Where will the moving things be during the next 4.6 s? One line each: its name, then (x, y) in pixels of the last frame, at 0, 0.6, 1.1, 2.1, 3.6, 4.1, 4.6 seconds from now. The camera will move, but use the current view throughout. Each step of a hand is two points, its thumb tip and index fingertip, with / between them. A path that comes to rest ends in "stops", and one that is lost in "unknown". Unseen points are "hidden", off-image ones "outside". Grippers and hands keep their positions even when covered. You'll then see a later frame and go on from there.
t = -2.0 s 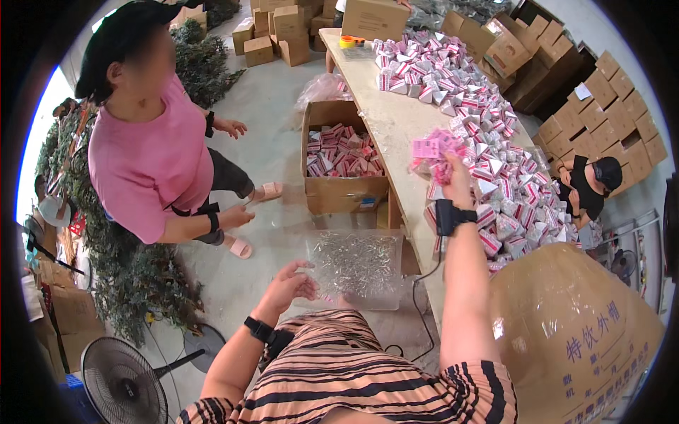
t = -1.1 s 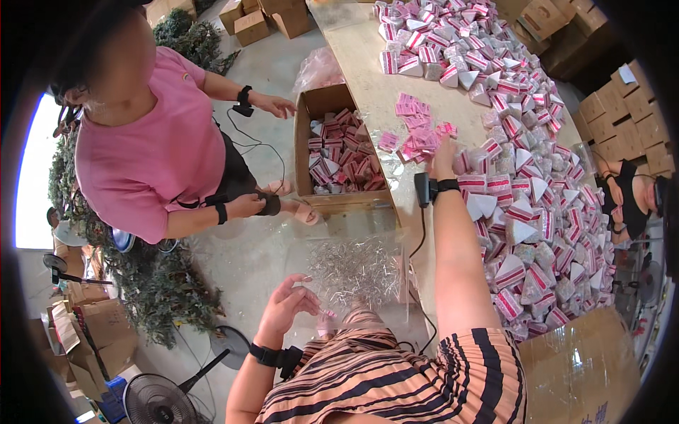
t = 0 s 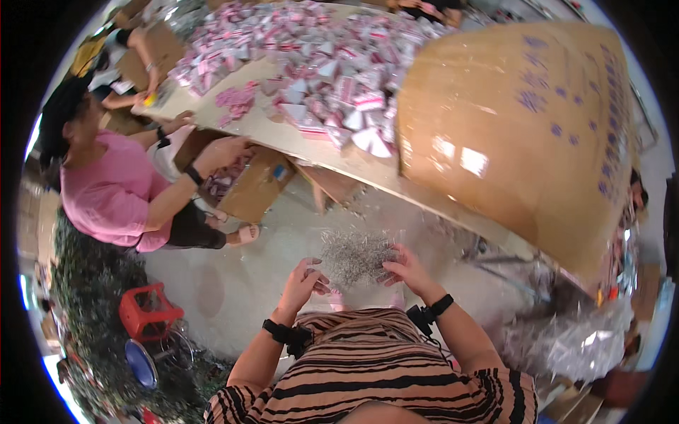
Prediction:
clear plastic tray of silver strings: (355, 258) (493, 310) (551, 294) (580, 267) hidden hidden hidden
red plastic bag of pink tags: hidden (585, 212) (585, 212) (585, 212) (614, 301) (519, 372) (414, 397)
left hand: (316, 273)/(318, 262) (490, 313)/(483, 302) (557, 289)/(549, 280) (581, 247)/(583, 240) (615, 320)/(616, 315) (526, 409)/(522, 403) outside
right hand: (384, 264)/(385, 246) (517, 330)/(519, 319) (564, 310)/(565, 304) (596, 266)/(602, 259) unknown

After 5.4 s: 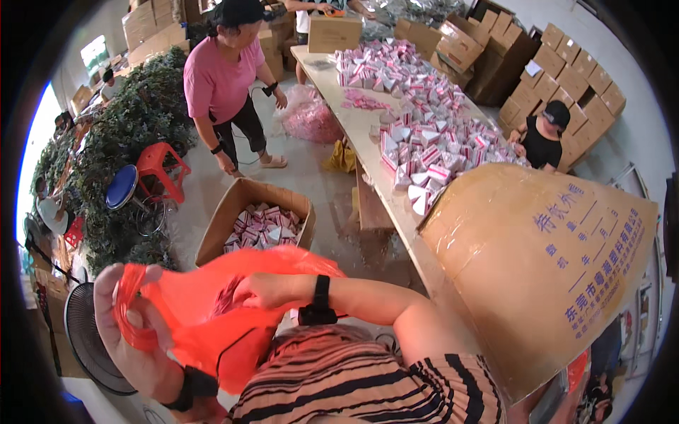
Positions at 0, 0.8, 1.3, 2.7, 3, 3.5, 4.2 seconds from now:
red plastic bag of pink tags: (233, 307) (253, 122) (296, 178) (276, 98) (274, 75) (304, 62) (339, 24)
handful of pink tags: hidden hidden hidden hidden hidden (311, 122) (359, 54)
left hand: (121, 316)/(112, 272) (241, 123)/(244, 97) (308, 56)/(297, 53) (271, 3)/outside outside outside outside

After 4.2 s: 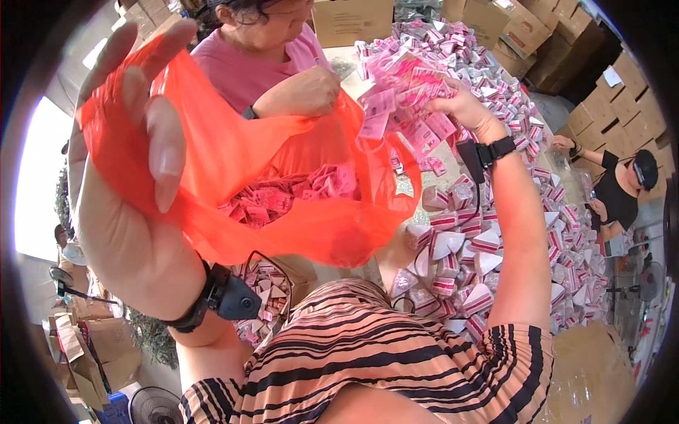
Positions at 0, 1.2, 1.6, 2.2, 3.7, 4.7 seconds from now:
red plastic bag of pink tags: (286, 191) (276, 211) (254, 253) (225, 320) (274, 352) (176, 315)
handful of pink tags: (406, 98) (412, 144) stops
right hand: (429, 109)/(417, 86) (330, 247)/(296, 200) (280, 298)/(260, 260) (264, 329)/(256, 299) (322, 383)/(328, 380) (272, 328)/(264, 305)

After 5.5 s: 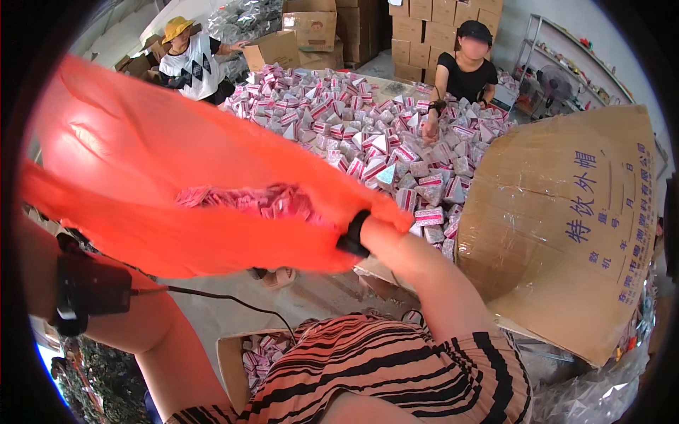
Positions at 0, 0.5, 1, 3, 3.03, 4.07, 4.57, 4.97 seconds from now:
red plastic bag of pink tags: (228, 201) (330, 176) (332, 178) (345, 116) (346, 115) (329, 125) (338, 187) (343, 188)
handful of pink tags: hidden hidden (364, 190) (445, 108) (445, 115) (433, 140) stops
right hand: (308, 207)/(304, 199) (366, 171)/(359, 148) (357, 213)/(348, 175) (444, 101)/(439, 95) (446, 108)/(441, 102) (414, 97)/(410, 95) (371, 203)/(350, 188) (374, 178)/(365, 166)

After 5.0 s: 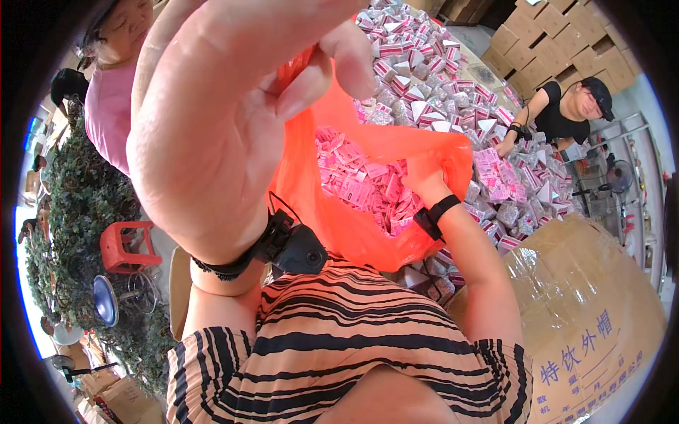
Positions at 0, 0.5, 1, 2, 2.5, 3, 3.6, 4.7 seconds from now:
red plastic bag of pink tags: (366, 191) (380, 192) (383, 189) (463, 151) (450, 156) (435, 163) (382, 161) (475, 130)
small handful of pink tags: hidden (409, 172) (424, 175) (520, 163) (511, 174) (525, 174) (583, 172) hidden
handful of pink tags: hidden hidden hidden hidden hidden hidden (355, 175) (508, 127)
left hand: (320, 22)/outside (385, 14)/outside outside (347, 0)/outside (292, 5)/outside (322, 14)/outside (371, 8)/outside outside
right hand: (408, 165)/(405, 145) (406, 173)/(398, 152) (416, 171)/(405, 151) (519, 176)/(518, 166) (500, 184)/(501, 169) (450, 172)/(441, 157) (350, 208)/(337, 182) (522, 159)/(507, 118)

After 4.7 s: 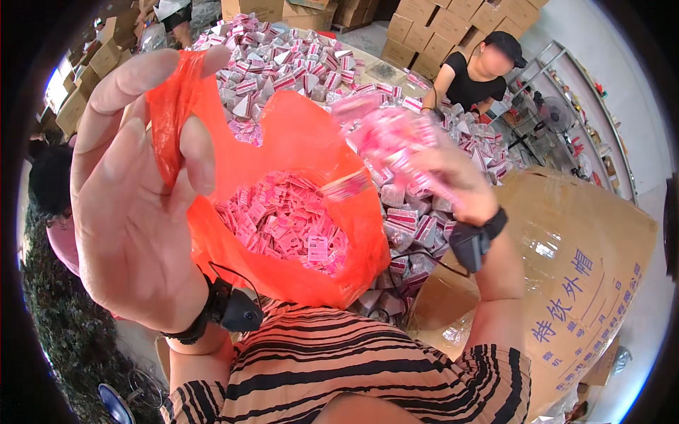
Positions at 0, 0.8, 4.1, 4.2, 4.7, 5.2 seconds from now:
red plastic bag of pink tags: (292, 212) (299, 202) (310, 414) (319, 415) outside outside
handful of pink tags: (390, 138) (416, 168) (433, 67) stops
left hand: (115, 145)/(172, 65) (122, 149)/(163, 75) outside outside (415, 419)/(424, 411) (301, 353)/(299, 351)
right hand: (413, 167)/(389, 127) (426, 173)/(434, 150) (341, 409)/(338, 391) (344, 417)/(341, 402) outside (548, 410)/(548, 405)

